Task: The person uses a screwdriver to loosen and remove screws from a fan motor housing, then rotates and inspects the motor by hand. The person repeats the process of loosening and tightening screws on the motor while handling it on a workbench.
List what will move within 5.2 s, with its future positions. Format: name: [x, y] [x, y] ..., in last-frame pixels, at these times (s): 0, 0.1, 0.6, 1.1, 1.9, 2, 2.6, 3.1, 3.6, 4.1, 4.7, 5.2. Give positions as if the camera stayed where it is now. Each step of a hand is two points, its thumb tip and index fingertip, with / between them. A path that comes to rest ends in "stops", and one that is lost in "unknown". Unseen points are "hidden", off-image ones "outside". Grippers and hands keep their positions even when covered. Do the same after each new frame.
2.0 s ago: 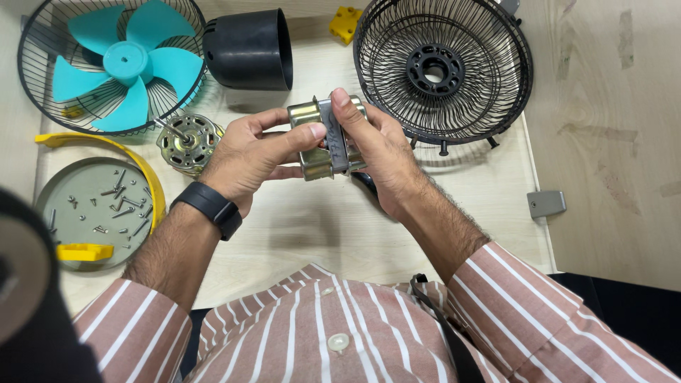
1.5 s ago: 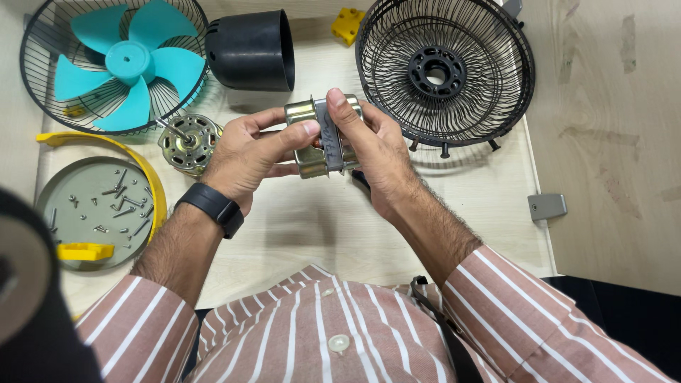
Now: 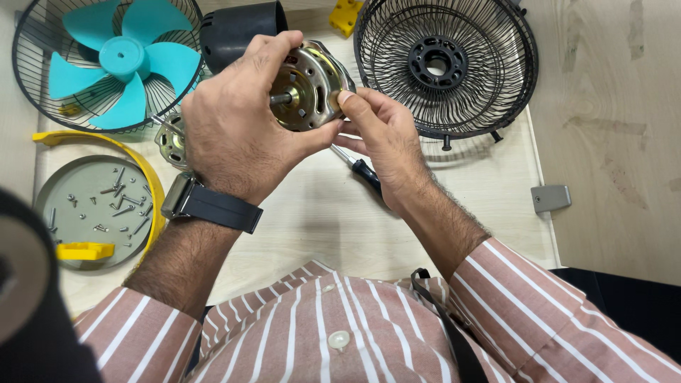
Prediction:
brass-coloured metal fan motor: [309, 87] [309, 85] [327, 70] [318, 93] [300, 121] [303, 122] [312, 133] [321, 139] [304, 139] [293, 136] [295, 135] [306, 110]
left hand: [336, 121]/[297, 34] [340, 123]/[290, 15] [261, 73]/[283, 62] [276, 102]/[292, 82] [277, 111]/[271, 102] [286, 115]/[273, 105] [323, 147]/[304, 94] [341, 141]/[304, 103] [316, 122]/[283, 113] [291, 118]/[279, 126] [302, 120]/[277, 125] [324, 128]/[272, 80]
right hand: [346, 96]/[332, 105] [349, 95]/[334, 102] [381, 85]/[346, 96] [368, 102]/[330, 111] [308, 142]/[346, 106] [310, 142]/[342, 103] [321, 117]/[314, 114] [347, 93]/[324, 111] [326, 104]/[348, 107] [312, 125]/[328, 151] [321, 120]/[330, 152] [340, 93]/[332, 101]

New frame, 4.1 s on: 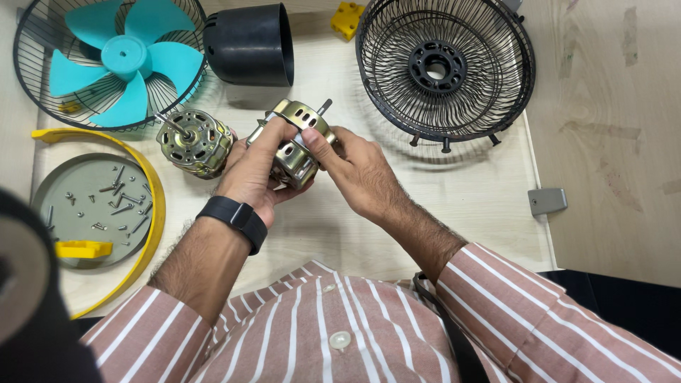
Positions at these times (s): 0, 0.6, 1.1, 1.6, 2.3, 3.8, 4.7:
brass-coloured metal fan motor: [292, 143] [293, 142] [304, 117] [326, 121] [315, 113] [304, 109] [308, 105]
left hand: [289, 125]/[277, 133] [301, 127]/[276, 131] [322, 135]/[271, 88] [296, 97]/[290, 94] [312, 115]/[281, 90] [277, 104]/[287, 86] [288, 113]/[275, 68]
right hand: [310, 132]/[325, 157] [319, 127]/[327, 158] [337, 101]/[329, 108] [378, 93]/[319, 111] [361, 94]/[307, 116] [301, 163]/[326, 93] [300, 155]/[334, 91]

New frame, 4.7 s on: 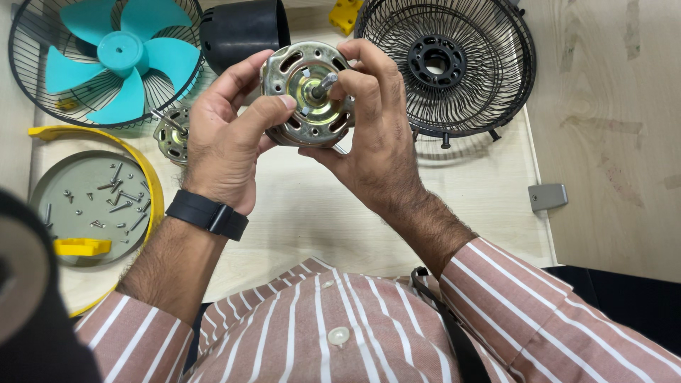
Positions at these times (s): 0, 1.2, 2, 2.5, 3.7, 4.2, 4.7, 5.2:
brass-coloured metal fan motor: [308, 96] [297, 124] [319, 128] [322, 128] [269, 141] [265, 142] [271, 142] [274, 136]
left hand: [287, 103]/[274, 57] [261, 78]/[300, 97] [306, 112]/[299, 89] [316, 135]/[303, 91] [274, 131]/[249, 111] [282, 136]/[249, 111] [293, 143]/[254, 112] [299, 158]/[253, 101]
right hand: [299, 147]/[334, 81] [314, 117]/[330, 91] [329, 117]/[318, 119] [336, 121]/[320, 120] [344, 168]/[367, 146] [363, 158]/[360, 153] [352, 172]/[359, 167] [346, 170]/[358, 176]

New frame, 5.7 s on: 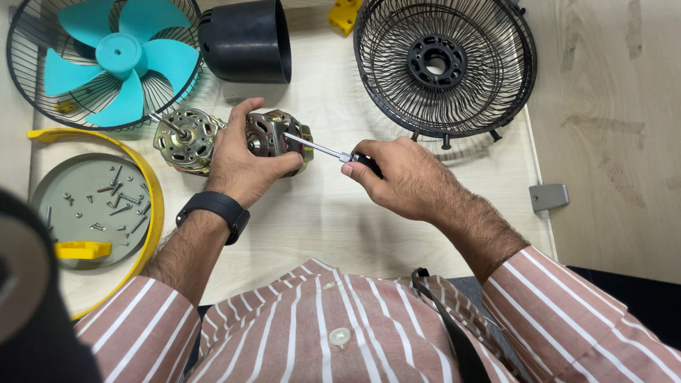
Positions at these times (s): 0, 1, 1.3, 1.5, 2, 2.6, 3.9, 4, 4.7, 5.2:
brass-coloured metal fan motor: [275, 143] [276, 133] [284, 157] [289, 162] [286, 155] [287, 134] [312, 118] [309, 117] [308, 121] [305, 136]
black-handled screwdriver: [351, 160] [355, 147] [349, 174] [347, 176] [345, 163] [358, 169] [362, 144] [361, 141] [369, 130] [363, 131]
left hand: [300, 164]/[258, 101] [301, 165]/[267, 95] [297, 180]/[274, 113] [297, 181]/[284, 123] [298, 171]/[282, 120] [311, 152]/[266, 97] [291, 103]/[275, 59] [278, 102]/[287, 76] [279, 119]/[288, 100] [281, 141]/[283, 113]
right hand: [343, 168]/[358, 171] [347, 157]/[379, 161] [342, 193]/[352, 175] [341, 191]/[355, 182] [330, 178]/[361, 177] [352, 182]/[367, 186] [344, 124]/[333, 137] [344, 125]/[331, 137] [344, 129]/[346, 116] [339, 138]/[335, 132]

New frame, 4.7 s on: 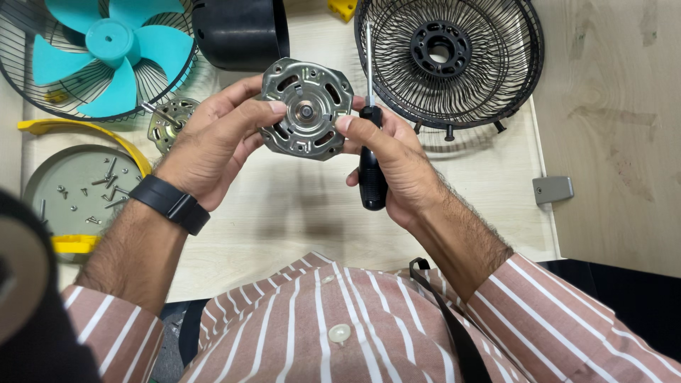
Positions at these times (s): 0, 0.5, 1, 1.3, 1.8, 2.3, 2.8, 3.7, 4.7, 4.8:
brass-coloured metal fan motor: [306, 110] [304, 126] [306, 152] [317, 152] [314, 144] [312, 156] [298, 156] [305, 147] stops
black-handled screwdriver: [370, 119] [363, 121] [368, 136] [361, 154] [364, 131] [363, 138] [366, 145] [342, 138] [348, 143] [349, 145]
left hand: [276, 107]/[285, 88] [279, 131]/[281, 102] [294, 197]/[303, 116] [290, 187]/[326, 146] [292, 160]/[296, 139] [290, 171]/[290, 142] [297, 171]/[271, 148] [318, 184]/[284, 118] [291, 140]/[295, 117] [291, 143]/[296, 121]
right hand: [345, 118]/[346, 105] [339, 128]/[334, 122] [374, 109]/[336, 121] [346, 122]/[326, 146] [340, 129]/[340, 121] [339, 139]/[339, 133] [344, 142]/[341, 147] [307, 161]/[339, 132] [321, 155]/[337, 149] [320, 158]/[338, 150]

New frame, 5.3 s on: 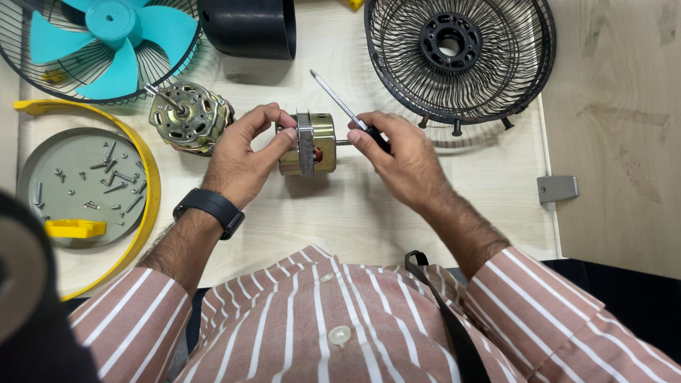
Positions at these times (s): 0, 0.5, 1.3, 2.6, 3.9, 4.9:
black-handled screwdriver: [367, 130] [386, 140] [380, 138] [390, 137] [385, 135] [389, 145]
left hand: [294, 133]/[294, 127] [277, 115]/[279, 115] [305, 139]/[288, 111] [311, 137]/[295, 110] [311, 148]/[294, 121] [311, 150]/[297, 122]
right hand: [351, 133]/[357, 126] [375, 150]/[382, 141] [383, 151]/[377, 132] [390, 146]/[390, 133] [387, 150]/[392, 135] [398, 144]/[410, 166]

